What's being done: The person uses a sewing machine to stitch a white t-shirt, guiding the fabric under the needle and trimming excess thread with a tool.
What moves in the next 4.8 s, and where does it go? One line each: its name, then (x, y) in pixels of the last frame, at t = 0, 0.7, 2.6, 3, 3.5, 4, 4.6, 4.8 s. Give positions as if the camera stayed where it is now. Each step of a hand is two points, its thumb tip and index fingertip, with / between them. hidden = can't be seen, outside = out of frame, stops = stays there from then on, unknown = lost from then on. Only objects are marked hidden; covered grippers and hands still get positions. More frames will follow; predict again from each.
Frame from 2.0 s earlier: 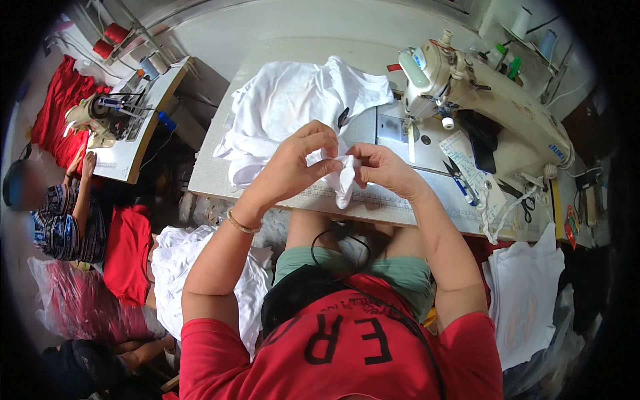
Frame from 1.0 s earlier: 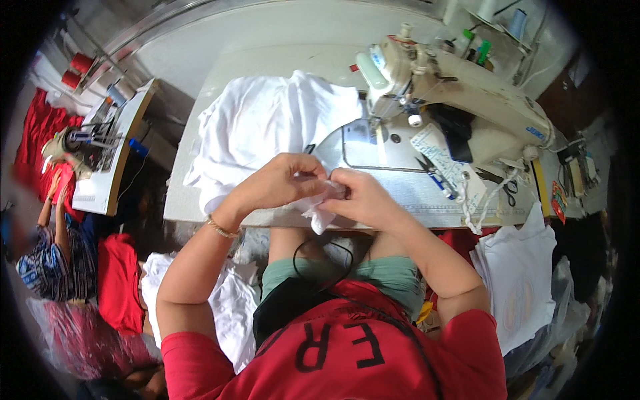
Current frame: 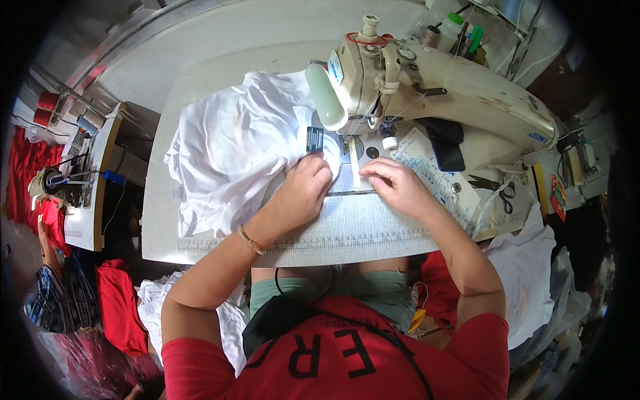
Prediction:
white t-shirt: (248, 145) (253, 103) (258, 118) stops
left hand: (329, 185)/(329, 178) (336, 126)/(339, 119) (336, 150)/(337, 145) (338, 153)/(341, 143) (332, 165)/(343, 155) stops
right hand: (372, 180)/(363, 171) (352, 112)/(354, 96) (371, 164)/(357, 156) (374, 161)/(357, 154) (375, 160)/(355, 154) (496, 178)/(501, 161) (494, 184)/(498, 164) (493, 183)/(502, 160)

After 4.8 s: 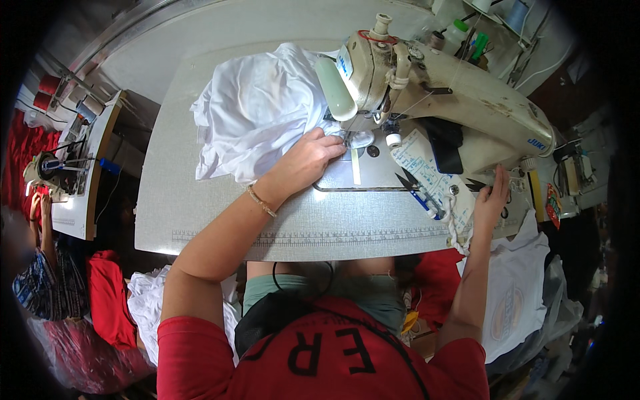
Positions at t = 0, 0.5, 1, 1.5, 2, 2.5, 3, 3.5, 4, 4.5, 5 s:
white t-shirt: (262, 112) (263, 111) (259, 107) (259, 103) (242, 123) (235, 143) (240, 147) (238, 141) (216, 180) (230, 182) (210, 187)
left hand: (332, 157)/(343, 150) (330, 153)/(343, 149) (331, 138)/(340, 132) (330, 102)/(328, 99) (272, 183)/(272, 181) (282, 238)/(291, 219) (300, 234)/(298, 218) (295, 235)/(288, 230) (184, 243)/(179, 236) (236, 178)/(224, 149) (205, 142)/(213, 135)
right hand: (490, 187)/(499, 165) (486, 191)/(489, 172) (452, 177)/(456, 158) (363, 113)/(354, 119) (353, 146)/(354, 145) (310, 220)/(294, 195) (319, 214)/(312, 198) (301, 228)/(294, 217) (296, 218)/(290, 208) (311, 241)/(311, 229) (287, 249)/(287, 235)

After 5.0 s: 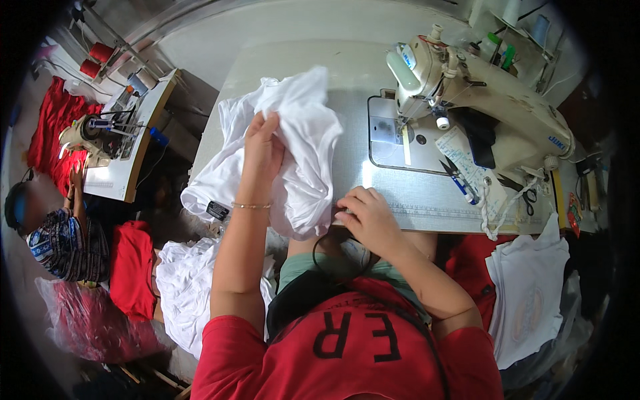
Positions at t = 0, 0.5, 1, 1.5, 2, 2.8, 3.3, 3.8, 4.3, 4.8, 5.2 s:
white t-shirt: (275, 155) (271, 157) (284, 135) (283, 143) (284, 157) (295, 149) (297, 145) (298, 139) (295, 140) (290, 148) (291, 144)
left hand: (276, 113)/(284, 109) (280, 132)/(282, 127) (309, 153)/(308, 129) (375, 182)/(373, 177) (358, 150)/(345, 147) (396, 148)/(386, 145) (389, 140)/(389, 138) (385, 148)/(391, 138) (385, 130)/(387, 126) (373, 139)/(374, 137) (379, 127)/(379, 127)
right hand: (340, 218)/(342, 204) (329, 139)/(333, 134) (383, 167)/(379, 164) (382, 190)/(375, 176) (381, 185)/(375, 178) (428, 185)/(434, 181) (399, 173)/(403, 171) (398, 179)/(402, 177) (400, 167)/(401, 163) (395, 170)/(394, 162) (394, 170)/(394, 159)

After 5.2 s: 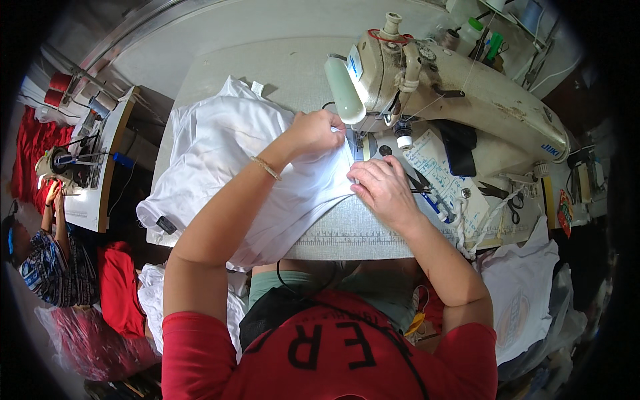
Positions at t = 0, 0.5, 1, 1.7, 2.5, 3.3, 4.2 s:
left hand: (338, 137)/(339, 135) (343, 137)/(343, 133) (349, 129)/(357, 122) (348, 132)/(355, 122) (349, 145)/(352, 135) (347, 187)/(354, 181) (345, 192)/(354, 185)
right hand: (354, 188)/(354, 176) (355, 188)/(359, 175) (360, 183)/(363, 167) (360, 183)/(364, 169) (366, 175)/(365, 166) (373, 183)/(376, 179) (359, 158)/(354, 154)

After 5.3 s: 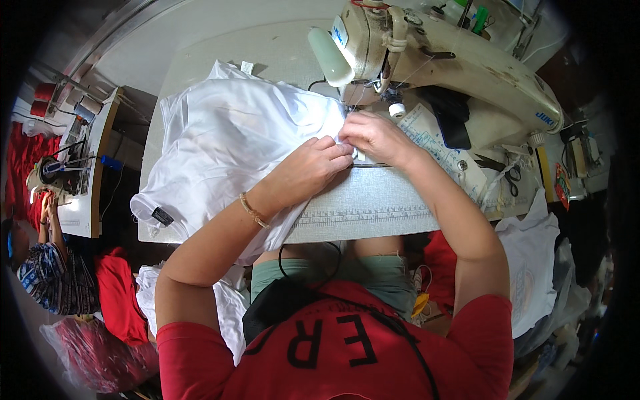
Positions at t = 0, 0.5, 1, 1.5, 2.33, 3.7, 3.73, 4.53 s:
left hand: (340, 172)/(352, 159) (337, 167)/(346, 155) (335, 165)/(345, 149) (335, 146)/(343, 132) (338, 134)/(342, 126) (327, 142)/(342, 129) stops
right hand: (349, 138)/(345, 134) (366, 168)/(359, 159) (367, 166)/(359, 158) (369, 153)/(359, 143) (368, 152)/(352, 138) (497, 168)/(507, 149) (497, 169)/(507, 149) (497, 168)/(500, 149)

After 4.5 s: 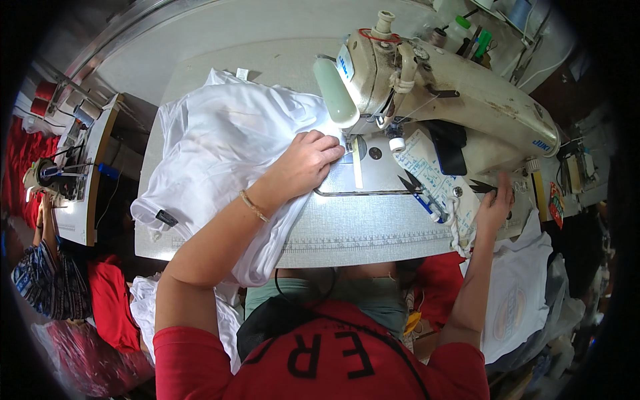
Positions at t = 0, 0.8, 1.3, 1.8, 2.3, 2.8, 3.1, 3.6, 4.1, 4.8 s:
white t-shirt: (235, 162) (237, 161) (235, 170) (209, 190) (210, 194) (235, 171) (231, 172) (223, 173) (227, 173) (248, 176)
left hand: (328, 164)/(341, 153) (330, 121)/(328, 119) (318, 165)/(322, 164) (293, 199)/(290, 195) (203, 189)/(209, 168) (267, 109)/(269, 73) (323, 216)/(313, 202) (305, 207)/(303, 199) (304, 203)/(304, 193) (334, 235)/(338, 223)
right hand: (491, 191)/(496, 172) (368, 139)/(365, 137) (356, 128)/(359, 123) (302, 207)/(303, 195) (299, 204)/(297, 197) (322, 212)/(311, 206) (318, 228)/(313, 210) (317, 194)/(294, 177) (320, 202)/(317, 190) (343, 206)/(335, 202)

